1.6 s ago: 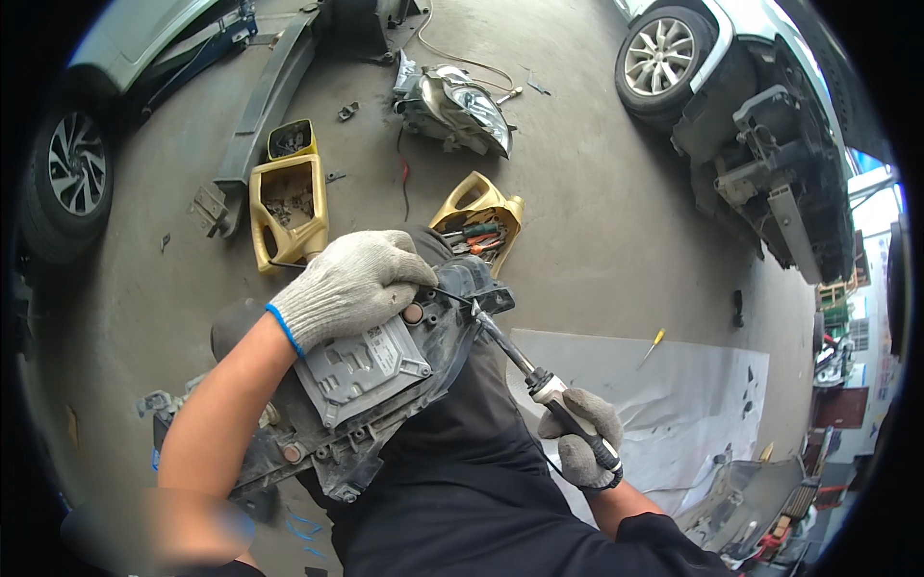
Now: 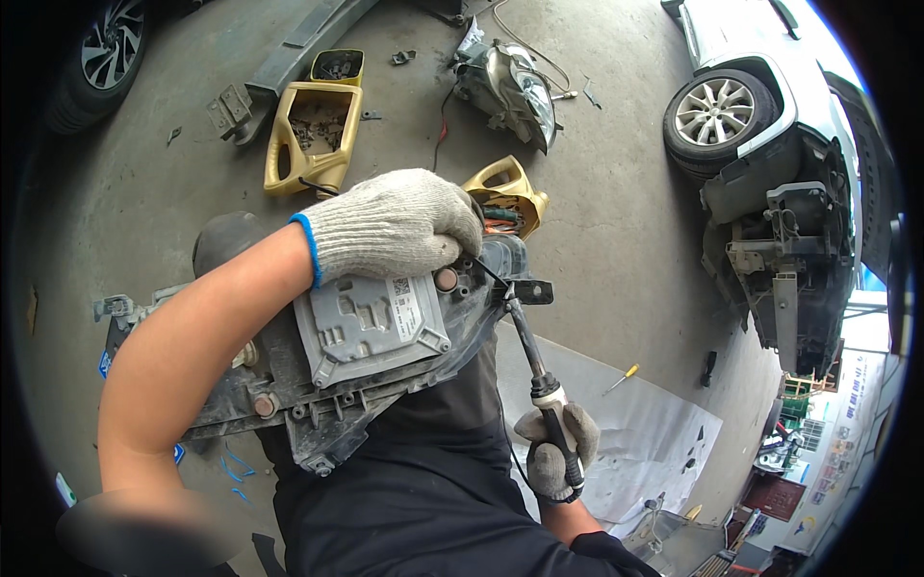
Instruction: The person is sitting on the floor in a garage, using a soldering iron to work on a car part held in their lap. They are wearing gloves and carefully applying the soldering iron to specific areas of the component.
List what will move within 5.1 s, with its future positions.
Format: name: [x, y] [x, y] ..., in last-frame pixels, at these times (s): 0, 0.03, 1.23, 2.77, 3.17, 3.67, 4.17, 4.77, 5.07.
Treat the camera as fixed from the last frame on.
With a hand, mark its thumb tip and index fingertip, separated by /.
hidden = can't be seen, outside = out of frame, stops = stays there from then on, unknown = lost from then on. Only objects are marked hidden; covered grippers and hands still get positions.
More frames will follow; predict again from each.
right hand: [532, 461]/[570, 406] [532, 461]/[571, 406] [531, 458]/[570, 407] [531, 450]/[563, 409] [530, 454]/[565, 406] [525, 458]/[564, 406] [527, 447]/[558, 408] stops

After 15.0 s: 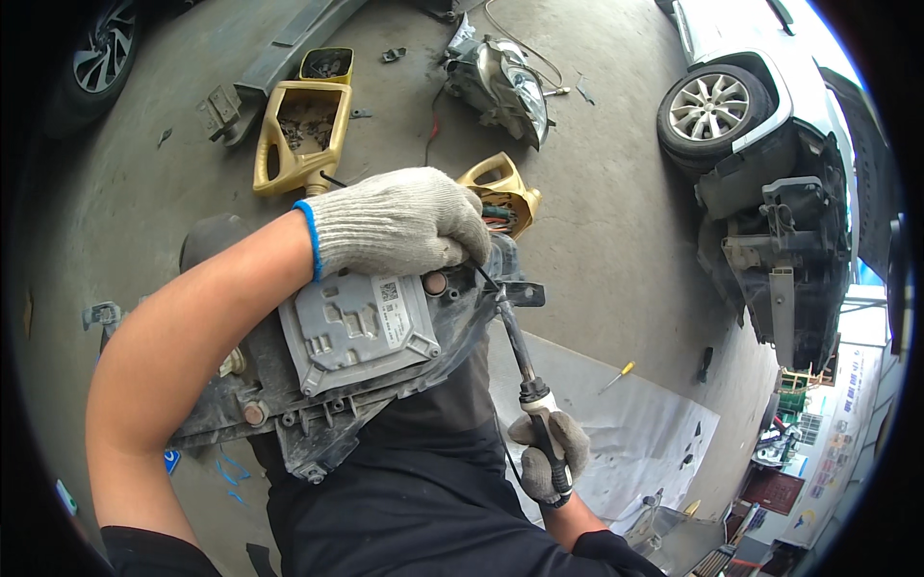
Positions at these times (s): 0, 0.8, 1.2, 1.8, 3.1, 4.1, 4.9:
soldering iron with black and white handle: [537, 398] [511, 402] [508, 395] [495, 410] [567, 354] [491, 356] [527, 343]
thin black plastic welding rod: [481, 268] [465, 268] [460, 264] [458, 265] [413, 247] [403, 236] [412, 240]
black headlight housing with silver module: [336, 356] [334, 342] [333, 339] [331, 341] [282, 343] [283, 372] [287, 374]
left hand: [451, 258]/[471, 257] [441, 258]/[460, 256] [435, 256]/[455, 253] [435, 257]/[454, 254] [394, 243]/[407, 240] [380, 233]/[391, 226] [389, 235]/[399, 227]
right hand: [515, 450]/[544, 415] [499, 451]/[511, 410] [495, 449]/[515, 406] [490, 460]/[507, 427] [592, 420]/[598, 347] [511, 417]/[490, 387] [558, 392]/[556, 337]

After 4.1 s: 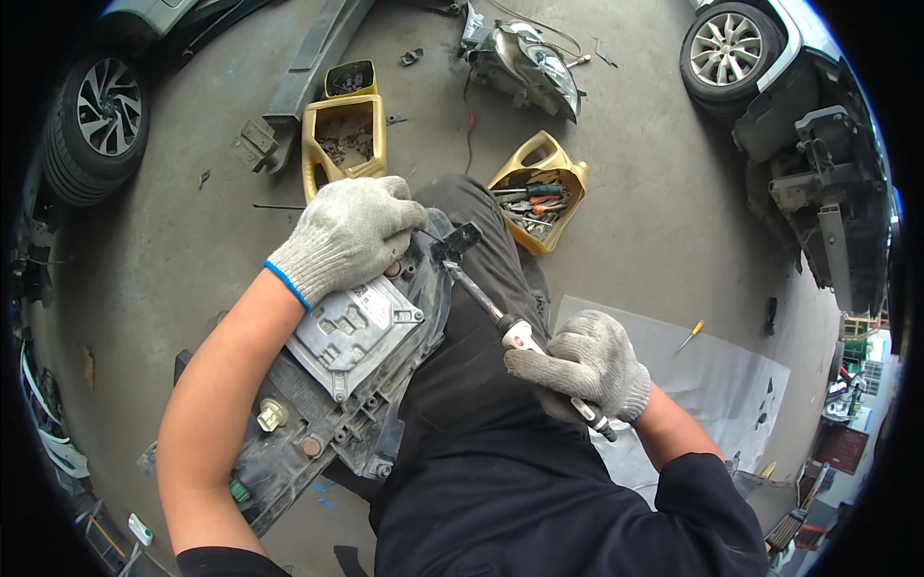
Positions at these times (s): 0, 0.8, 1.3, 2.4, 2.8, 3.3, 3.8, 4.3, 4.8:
soldering iron with black and white handle: [515, 333] [537, 319] [545, 291] [526, 323] stops
right hand: [543, 390]/[512, 363] [574, 366]/[563, 312] [576, 328]/[570, 276] [548, 376]/[545, 322] [537, 377]/[537, 329] stops

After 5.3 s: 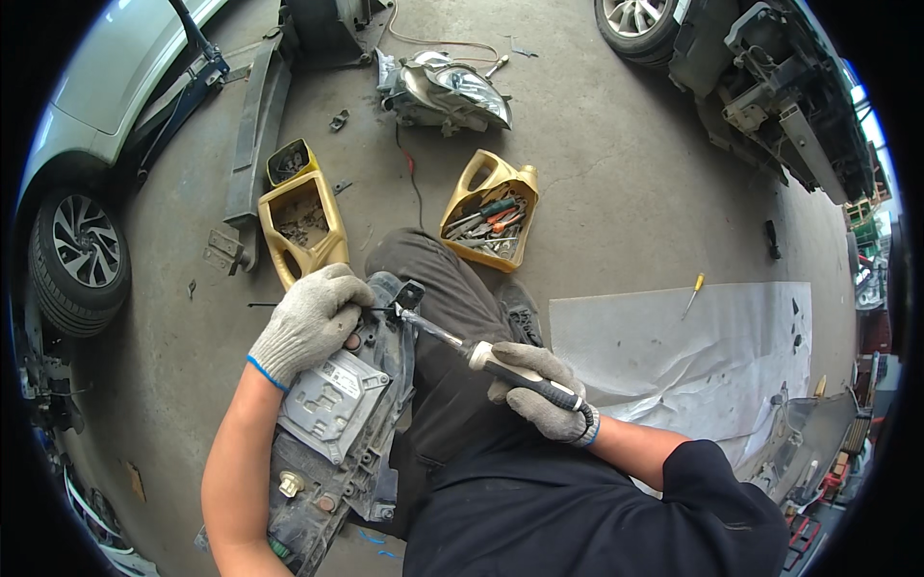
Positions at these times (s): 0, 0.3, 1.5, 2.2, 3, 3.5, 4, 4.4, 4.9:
right hand: [511, 399]/[496, 347] [511, 398]/[498, 346] [510, 400]/[497, 349] [509, 401]/[498, 348] [513, 400]/[503, 345] [526, 388]/[508, 335] stops

